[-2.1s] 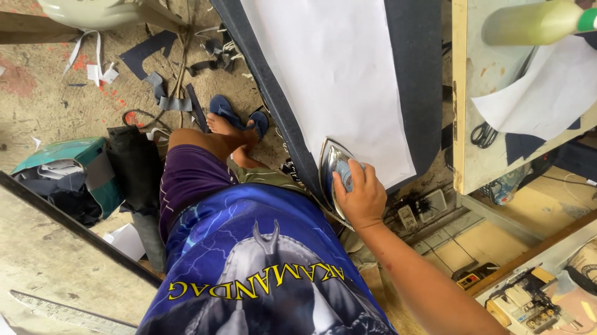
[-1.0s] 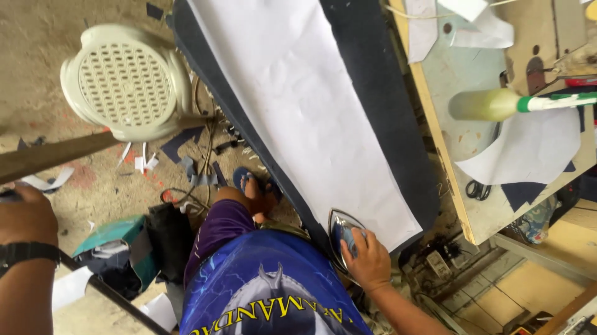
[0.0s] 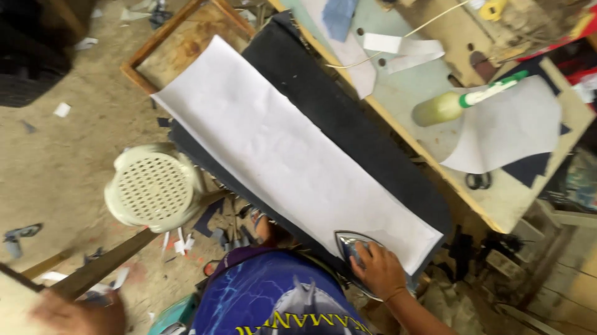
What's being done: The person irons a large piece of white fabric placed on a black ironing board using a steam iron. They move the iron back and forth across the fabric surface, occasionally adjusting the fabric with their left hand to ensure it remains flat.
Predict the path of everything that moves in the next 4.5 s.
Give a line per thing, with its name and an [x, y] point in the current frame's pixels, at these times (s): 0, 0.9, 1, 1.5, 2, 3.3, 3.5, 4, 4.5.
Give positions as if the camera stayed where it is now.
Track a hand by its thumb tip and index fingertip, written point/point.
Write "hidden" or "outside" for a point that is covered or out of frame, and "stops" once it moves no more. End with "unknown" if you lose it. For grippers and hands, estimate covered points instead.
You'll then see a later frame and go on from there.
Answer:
chrome and blue clothes iron: [362, 261] [367, 252] [366, 253] [369, 258] [370, 258] [378, 230] [384, 229] [393, 230] [405, 239]
left hand: [105, 295]/[46, 293] [207, 135]/[218, 160] [206, 135]/[216, 161] [196, 144]/[204, 175] [199, 143]/[213, 166] [199, 143]/[214, 166] [200, 143]/[213, 163] [199, 145]/[213, 165] [200, 145]/[208, 167]
right hand: [353, 256]/[357, 243] [346, 248]/[355, 250] [345, 249]/[353, 249] [342, 250]/[350, 250] [346, 247]/[352, 247] [378, 213]/[389, 215] [383, 210]/[394, 212] [398, 207]/[409, 210] [415, 214]/[423, 221]

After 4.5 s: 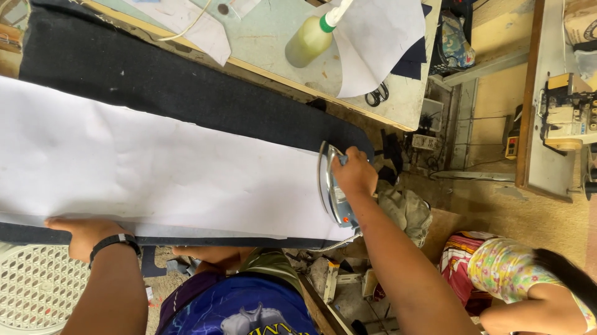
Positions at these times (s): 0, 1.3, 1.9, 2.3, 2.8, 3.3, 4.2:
chrome and blue clothes iron: [340, 184] [357, 194] [357, 191] [357, 187] [357, 190] [358, 190] [342, 219]
left hand: [45, 222]/[86, 232] [48, 224]/[100, 231] [46, 220]/[92, 226] [46, 220]/[93, 226] [44, 221]/[82, 232] [47, 221]/[89, 235] [52, 211]/[91, 223]
right hand: [337, 156]/[347, 158] [357, 160]/[370, 159] [356, 156]/[372, 156] [357, 156]/[372, 159] [358, 156]/[373, 158] [360, 156]/[376, 157] [345, 188]/[356, 191]

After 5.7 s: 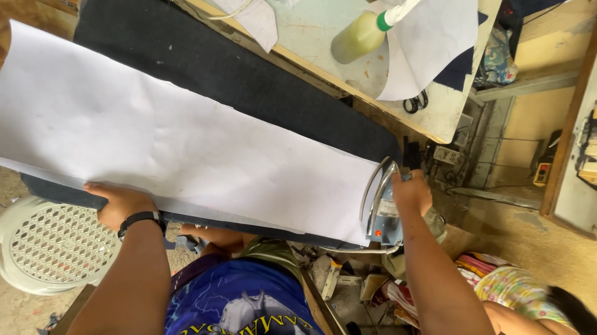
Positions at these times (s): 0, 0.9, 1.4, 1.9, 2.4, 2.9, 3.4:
chrome and blue clothes iron: [385, 205] [368, 221] [372, 211] [358, 211] [359, 204] stops
right hand: [397, 171]/[409, 178] [379, 187]/[390, 193] [384, 179]/[396, 184] [368, 177]/[380, 181] [369, 170]/[381, 174] [371, 166]/[383, 170] [370, 165]/[383, 169]

